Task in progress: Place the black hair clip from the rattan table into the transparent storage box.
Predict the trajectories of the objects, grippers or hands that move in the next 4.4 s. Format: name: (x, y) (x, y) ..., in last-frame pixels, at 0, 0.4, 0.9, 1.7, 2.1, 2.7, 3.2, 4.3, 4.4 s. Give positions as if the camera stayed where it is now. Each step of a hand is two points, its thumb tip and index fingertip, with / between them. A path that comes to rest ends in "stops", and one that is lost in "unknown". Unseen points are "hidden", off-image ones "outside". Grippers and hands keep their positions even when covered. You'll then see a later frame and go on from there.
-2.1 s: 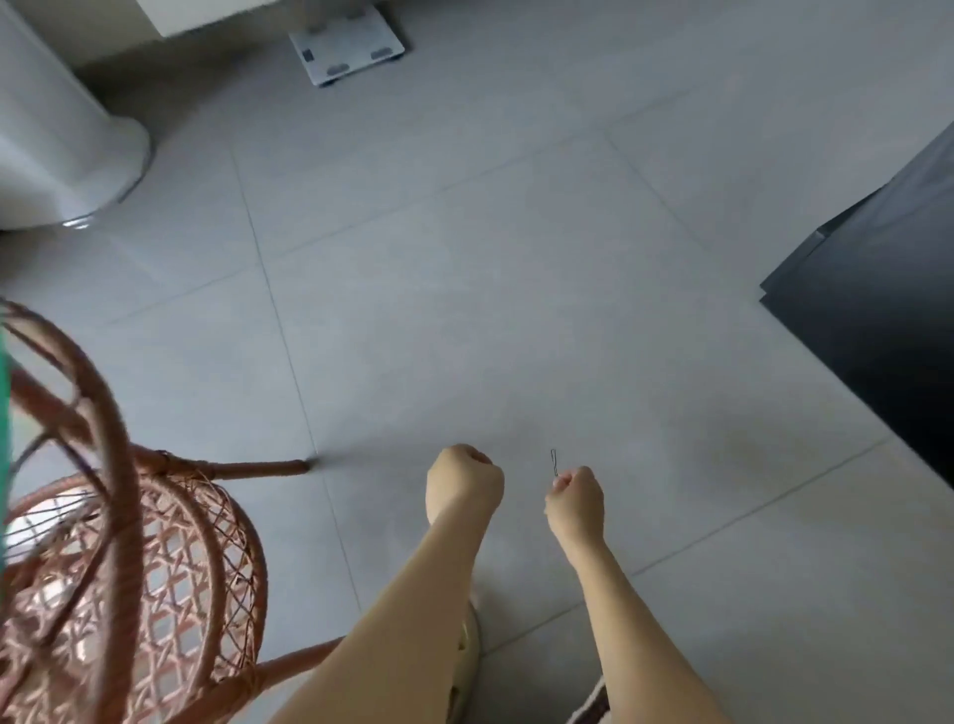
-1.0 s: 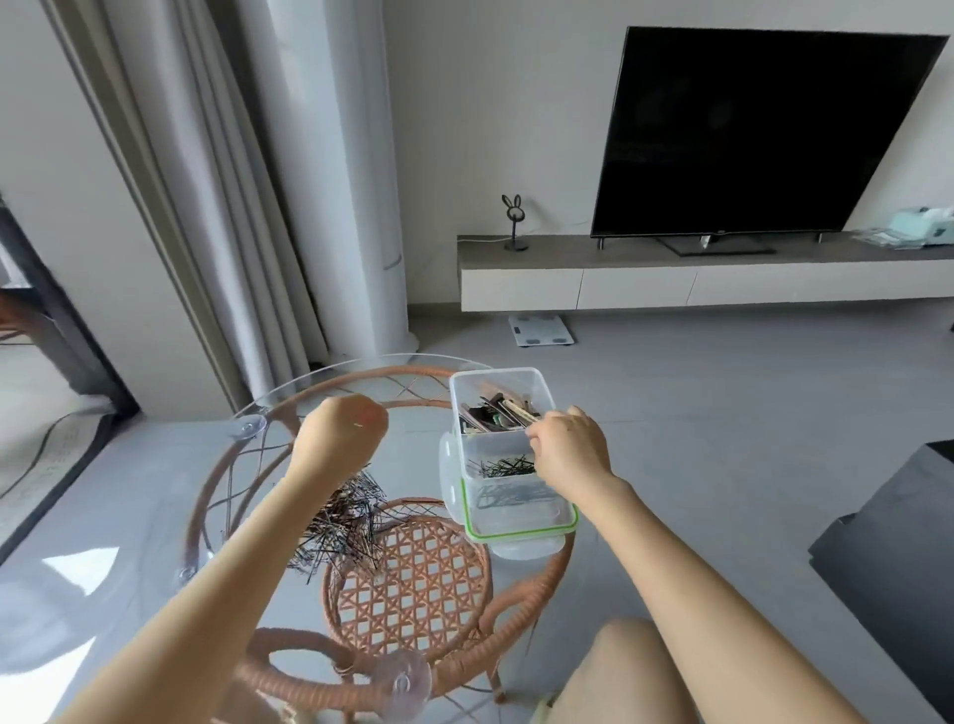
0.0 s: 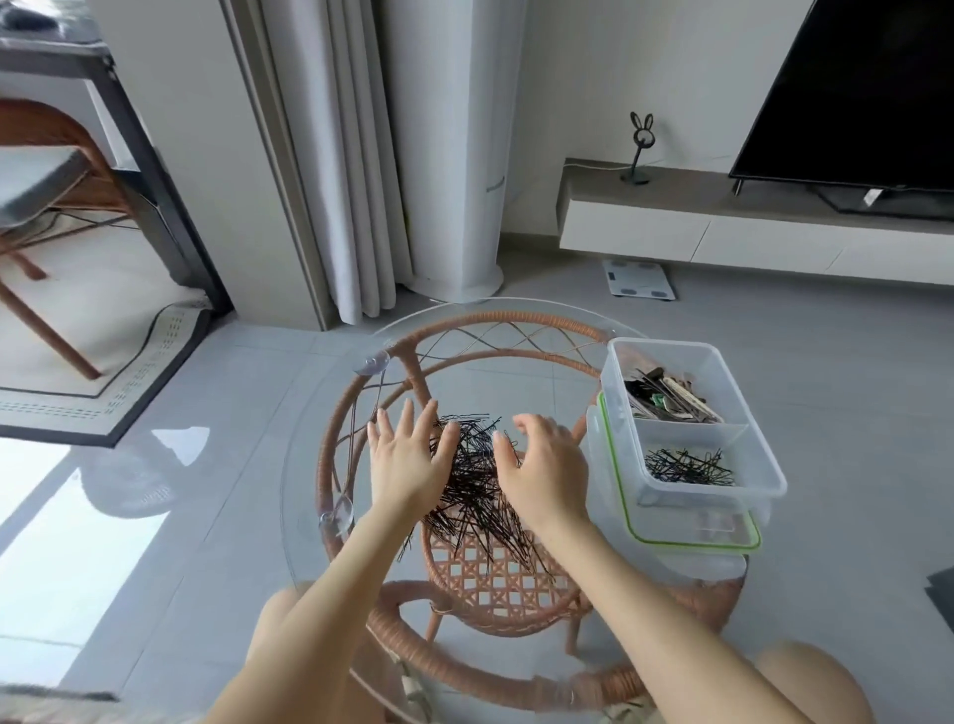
pile of black hair pins: (471, 485) (466, 501) (456, 492) (463, 510) stops
small bunch of black hair pins: hidden hidden hidden (527, 432) (658, 402) hidden hidden hidden hidden
small bunch of black hair pins: hidden hidden hidden (433, 450) (451, 451) (484, 421) (691, 396) hidden hidden
left hand: (455, 423)/(434, 396) (454, 453)/(463, 437) (444, 508)/(443, 444) (410, 464)/(415, 446) (425, 460)/(429, 450) (461, 439)/(467, 422) (674, 398)/(678, 386) (658, 420)/(671, 413) (599, 404)/(607, 394)
right hand: (499, 428)/(517, 413) (441, 501)/(460, 432) (469, 498)/(477, 470) (530, 420)/(526, 407) (676, 405)/(663, 400) (677, 446)/(667, 422) (773, 439)/(752, 414) (719, 472)/(707, 458) (665, 495)/(656, 461)

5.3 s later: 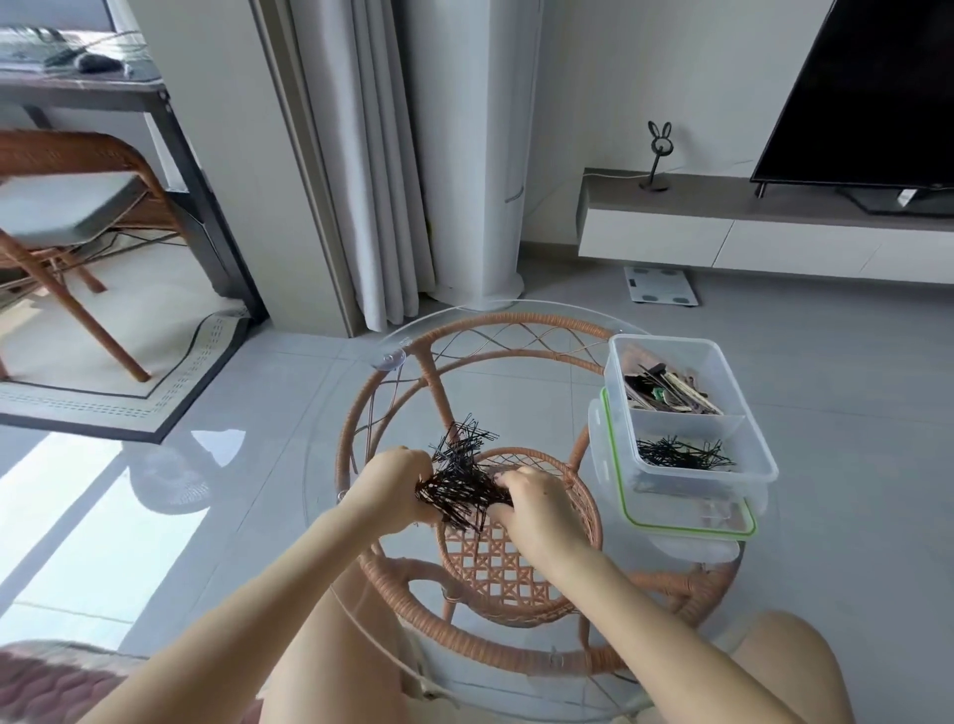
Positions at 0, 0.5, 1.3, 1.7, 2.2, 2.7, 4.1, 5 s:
pile of black hair pins: (462, 484) (469, 486) (497, 472) (497, 472) (497, 472) (497, 472) (493, 527) (488, 525)
small bunch of black hair pins: hidden (514, 475) (657, 387) (654, 452) hidden hidden hidden hidden
small bunch of black hair pins: hidden (450, 457) (506, 403) (627, 389) (692, 457) hidden hidden hidden
left hand: (441, 515)/(426, 470) (436, 455)/(430, 454) (492, 399)/(487, 399) (610, 385)/(606, 387) (670, 452)/(684, 450) (450, 394)/(450, 393) (478, 468)/(502, 480) (499, 576)/(476, 483)
right hand: (494, 496)/(500, 481) (508, 478)/(529, 482) (666, 401)/(664, 389) (661, 453)/(655, 453) (766, 413)/(791, 457) (566, 458)/(550, 436) (491, 562)/(499, 477) (486, 560)/(497, 479)

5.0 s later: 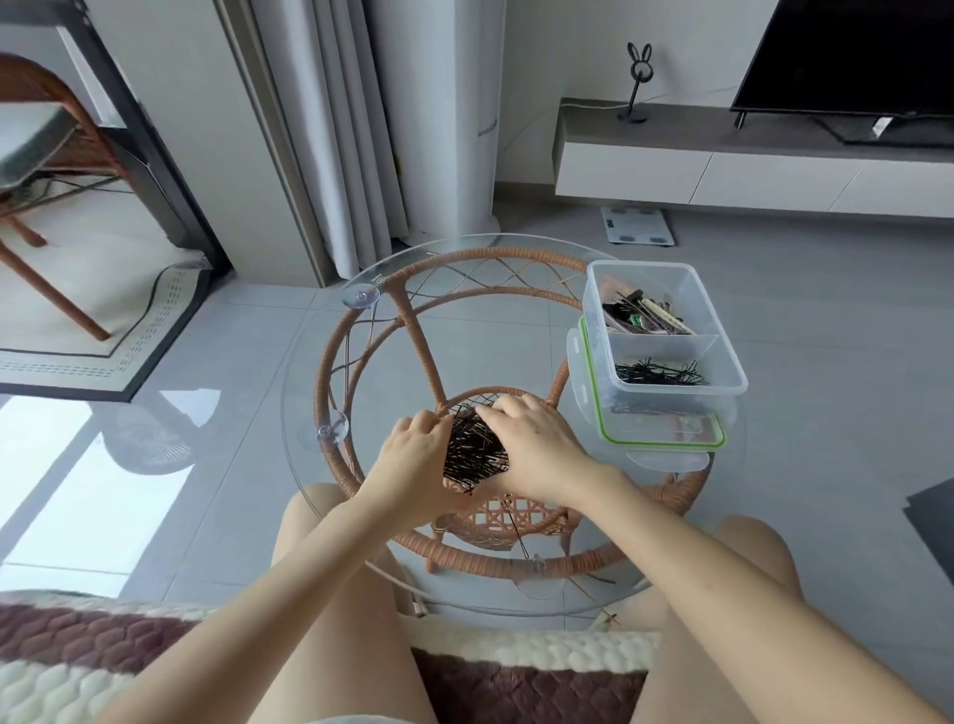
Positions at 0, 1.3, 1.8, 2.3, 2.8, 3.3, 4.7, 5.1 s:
pile of black hair pins: (471, 451) (490, 450) (474, 450) (480, 451) (480, 451) (480, 451) (496, 469) (490, 450)
small bunch of black hair pins: hidden (552, 327) (644, 370) hidden hidden hidden hidden hidden
small bunch of black hair pins: hidden hidden (469, 429) (478, 386) (667, 308) (680, 368) hidden hidden
left hand: (484, 497)/(458, 413) (460, 447)/(452, 428) (454, 420)/(449, 408) (467, 386)/(463, 381) (652, 303)/(629, 310) (670, 357)/(651, 352) (517, 389)/(511, 379) (444, 456)/(439, 417)
right hand: (470, 483)/(478, 408) (570, 328)/(584, 334) (653, 374)/(672, 382) (658, 349)/(649, 349) (729, 337)/(723, 352) (739, 340)/(731, 358) (565, 512)/(548, 415) (546, 490)/(534, 430)

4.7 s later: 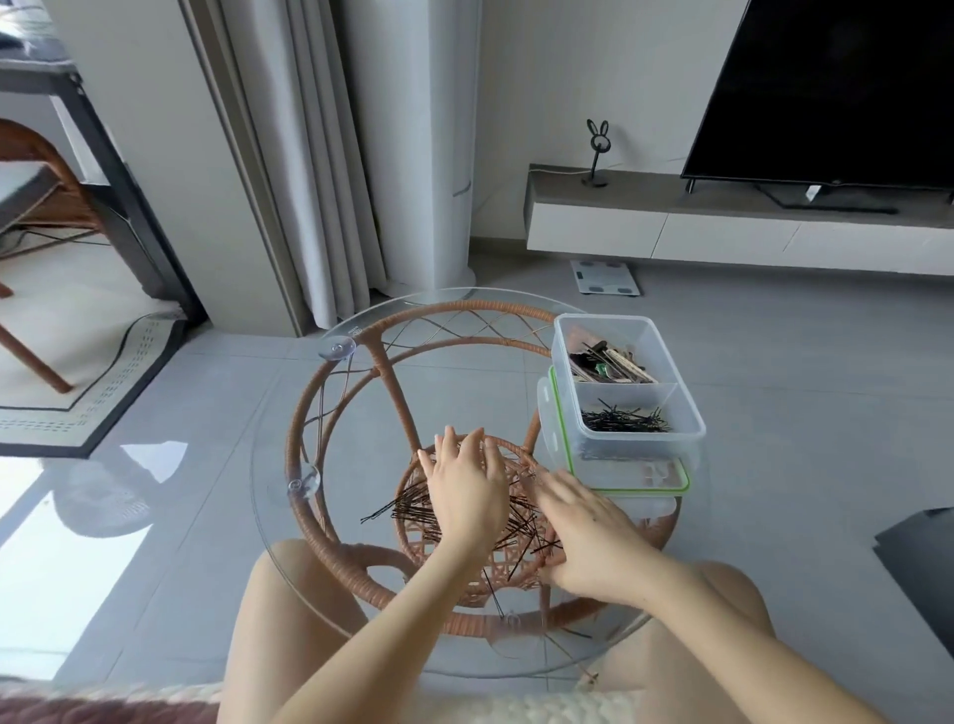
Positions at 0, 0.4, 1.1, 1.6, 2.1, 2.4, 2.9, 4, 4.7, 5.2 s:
pile of black hair pins: (470, 519) (464, 500) (472, 502) (467, 494) (461, 525) (464, 514) (455, 502) (445, 508) stops
small bunch of black hair pins: hidden hidden hidden hidden hidden hidden hidden (541, 409) (609, 415) hidden
small bunch of black hair pins: hidden hidden hidden hidden hidden hidden hidden (440, 439) (531, 398) (630, 409)
left hand: (488, 437)/(483, 427) (416, 507)/(412, 467) (527, 610)/(509, 488) (458, 485)/(447, 444) (449, 444)/(455, 428) (452, 495)/(452, 446) (439, 501)/(446, 470) (426, 449)/(425, 445) (513, 406)/(513, 404) (618, 405)/(605, 401)
right hand: (538, 562)/(519, 462) (519, 540)/(506, 478) (559, 503)/(565, 512) (519, 452)/(499, 457) (471, 459)/(456, 450) (473, 548)/(497, 463) (474, 501)/(477, 483) (560, 417)/(560, 424) (620, 408)/(624, 418) (684, 379)/(671, 389)

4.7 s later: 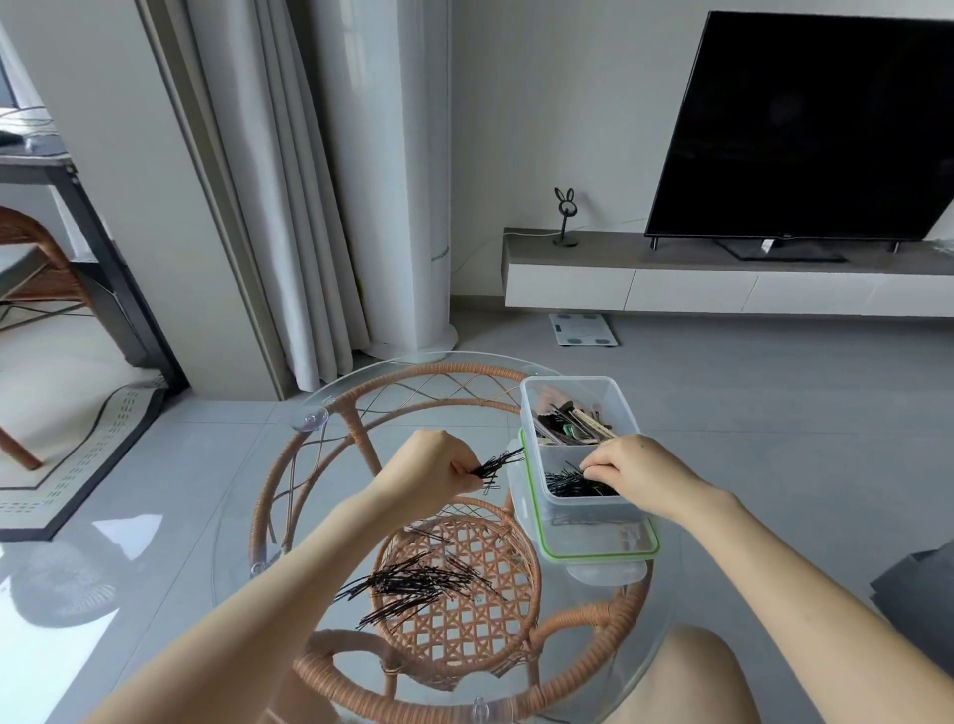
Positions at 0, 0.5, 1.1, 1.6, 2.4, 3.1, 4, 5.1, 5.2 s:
pile of black hair pins: (414, 584) (414, 584) (414, 584) (430, 579) (419, 590) (415, 589) (438, 592) stops
small bunch of black hair pins: (495, 466) (595, 470) hidden hidden hidden hidden hidden hidden hidden
small bunch of black hair pins: hidden hidden hidden hidden hidden (450, 547) (570, 482) hidden hidden
left hand: (477, 474)/(479, 472) (583, 467)/(571, 463) (483, 436)/(481, 440) (396, 542)/(399, 519) (417, 620)/(424, 533) (410, 607)/(410, 554) (413, 545)/(406, 537) (579, 452)/(566, 450) (577, 441)/(569, 445)
right hand: (585, 470)/(590, 480) (643, 439)/(632, 449) (546, 489)/(533, 470) (456, 592)/(457, 556) (422, 610)/(426, 556) (456, 550)/(477, 558) (585, 488)/(597, 492) (634, 437)/(632, 452) (626, 437)/(623, 452)

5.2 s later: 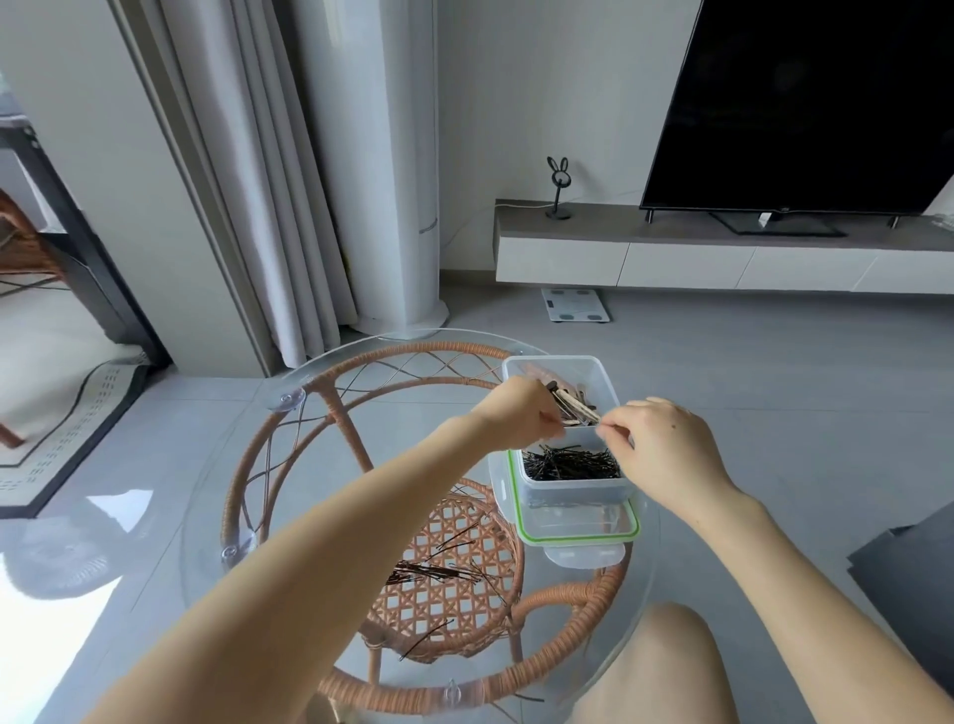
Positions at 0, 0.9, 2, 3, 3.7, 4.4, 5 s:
pile of black hair pins: (426, 573) (426, 562) (413, 564) (401, 579) (401, 579) (410, 574) (414, 567)
left hand: (557, 423)/(549, 427) (397, 533)/(402, 507) (373, 580)/(384, 568) (436, 482)/(431, 485) (544, 424)/(530, 428) (404, 591)/(390, 551) (379, 566)/(384, 559)
right hand: (605, 420)/(603, 435) (417, 558)/(434, 499) (451, 563)/(441, 557) (561, 447)/(564, 456) (599, 426)/(599, 439) (454, 545)/(459, 536) (473, 560)/(451, 556)

